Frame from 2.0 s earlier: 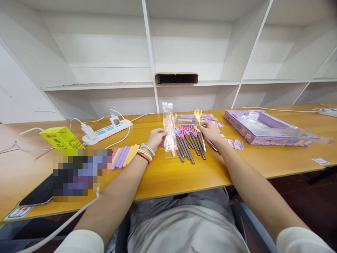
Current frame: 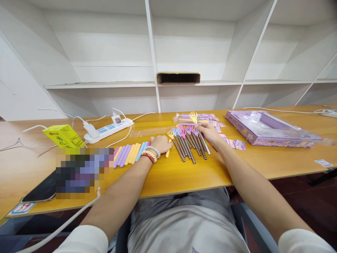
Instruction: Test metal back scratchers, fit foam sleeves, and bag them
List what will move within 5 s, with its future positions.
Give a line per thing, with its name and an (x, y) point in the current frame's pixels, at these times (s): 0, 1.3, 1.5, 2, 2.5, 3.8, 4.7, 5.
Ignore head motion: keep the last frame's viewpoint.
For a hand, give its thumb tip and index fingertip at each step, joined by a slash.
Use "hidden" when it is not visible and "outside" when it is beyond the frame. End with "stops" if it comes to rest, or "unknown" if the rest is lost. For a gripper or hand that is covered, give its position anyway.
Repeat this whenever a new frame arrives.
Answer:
yellow-claw metal back scratcher: (201, 134) (204, 123) (206, 123) (208, 126) (208, 128) (195, 132) (198, 136) (198, 136)
yellow foam sleeve: (168, 148) (176, 132) (177, 133) (179, 136) (179, 137) (167, 136) (181, 140) (182, 140)
left hand: (171, 143)/(167, 148) (176, 133)/(177, 134) (177, 134)/(177, 133) (180, 137)/(180, 136) (179, 137)/(178, 138) (169, 135)/(171, 132) (179, 137)/(180, 140) (180, 138)/(181, 141)
right hand: (195, 127)/(198, 130) (205, 118)/(204, 122) (206, 116)/(206, 122) (207, 122)/(203, 125) (206, 124)/(201, 124) (208, 123)/(210, 124) (199, 130)/(203, 133) (197, 131)/(201, 132)

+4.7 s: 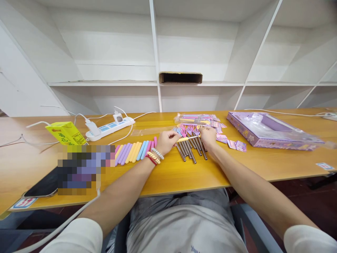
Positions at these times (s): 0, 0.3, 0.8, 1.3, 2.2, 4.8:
yellow-claw metal back scratcher: (199, 136) (199, 137) (198, 138) (198, 134) (189, 140) (182, 128)
yellow foam sleeve: (182, 140) (183, 140) (186, 140) (185, 138) (175, 137) hidden
left hand: (180, 136)/(181, 140) (181, 137)/(182, 140) (184, 142)/(186, 142) (182, 138)/(178, 140) (173, 138)/(169, 138) (159, 130)/(160, 130)
right hand: (200, 130)/(204, 133) (198, 131)/(202, 132) (197, 132)/(201, 132) (199, 128)/(203, 130) (185, 141)/(190, 145) (217, 117)/(215, 124)

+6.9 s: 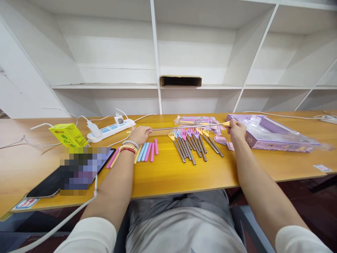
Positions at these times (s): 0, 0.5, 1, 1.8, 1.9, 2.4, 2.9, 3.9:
yellow-claw metal back scratcher: (183, 127) (190, 126) (184, 127) (177, 135) (178, 136) (180, 123) (185, 125) (187, 126)
left hand: (151, 130)/(152, 132) (140, 129)/(142, 128) (142, 128)/(143, 129) (178, 137)/(178, 136) (178, 138)/(177, 139) (150, 122)/(148, 130) (132, 121)/(130, 128) (135, 122)/(132, 127)

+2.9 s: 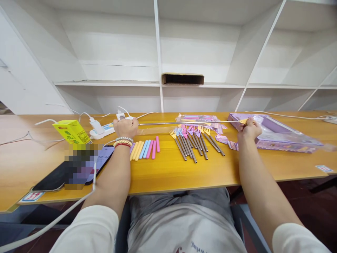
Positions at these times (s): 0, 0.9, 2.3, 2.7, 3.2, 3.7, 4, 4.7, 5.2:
yellow-claw metal back scratcher: (187, 123) (188, 124) (199, 126) (208, 122) (207, 125) (206, 130) (207, 128) (202, 128) (194, 130)
yellow foam sleeve: hidden hidden (186, 130) (196, 126) (203, 135) (208, 141) (209, 141) (205, 143) hidden
clear plastic bag: (152, 131) (152, 131) (152, 131) (152, 131) (161, 126) (171, 128) (173, 127) (181, 126) (169, 121)
left hand: (135, 118)/(132, 125) (138, 120)/(134, 124) (182, 135)/(178, 136) (169, 136)/(164, 137) (171, 131)/(170, 125) (176, 135)/(182, 132) (176, 135)/(180, 132) (186, 134)/(182, 142) (173, 123)/(173, 127)
right hand: (250, 118)/(250, 121) (250, 119)/(250, 121) (197, 126)/(195, 127) (207, 117)/(205, 125) (206, 119)/(206, 126) (207, 117)/(205, 130) (199, 130)/(205, 129) (193, 135)/(203, 132) (192, 131)/(196, 139)

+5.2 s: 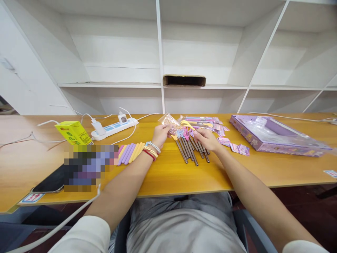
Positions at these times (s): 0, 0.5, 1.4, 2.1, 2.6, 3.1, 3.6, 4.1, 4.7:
yellow-claw metal back scratcher: (195, 131) (193, 136) (193, 135) (196, 132) (195, 134) (190, 134) (178, 127) (176, 126) (172, 128)
clear plastic bag: (170, 123) (169, 124) (170, 123) (171, 125) (170, 125) (172, 126) (162, 122) (161, 122) (155, 123)
left hand: (174, 125)/(174, 129) (172, 124)/(172, 126) (175, 125)/(178, 128) (174, 126)/(178, 128) (177, 127)/(180, 130) (184, 131)/(183, 133) (169, 121)/(169, 123) (180, 129)/(180, 130) (175, 126)/(175, 128)
right hand: (193, 133)/(197, 141) (190, 137)/(199, 143) (191, 137)/(197, 143) (195, 133)/(199, 139) (193, 135)/(197, 141) (190, 138)/(195, 143) (192, 136)/(192, 139) (192, 135)/(191, 138) (193, 136)/(192, 129)

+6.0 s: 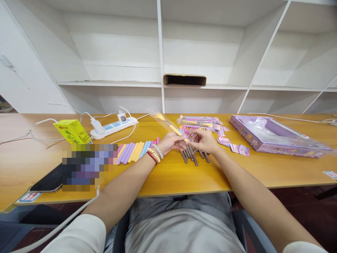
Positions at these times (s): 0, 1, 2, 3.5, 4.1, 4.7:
yellow-claw metal back scratcher: (171, 126) (166, 124) (176, 126) (184, 127) stops
yellow foam sleeve: (179, 134) (172, 131) (182, 138) (186, 140) stops
clear plastic bag: (168, 124) (162, 122) (172, 122) (182, 121) stops
left hand: (187, 137)/(187, 141) (180, 133)/(180, 138) (190, 149)/(188, 149) (187, 147)/(187, 147) stops
right hand: (188, 144)/(189, 136) (187, 147)/(185, 140) (188, 146)/(189, 138) (192, 147)/(191, 148) stops

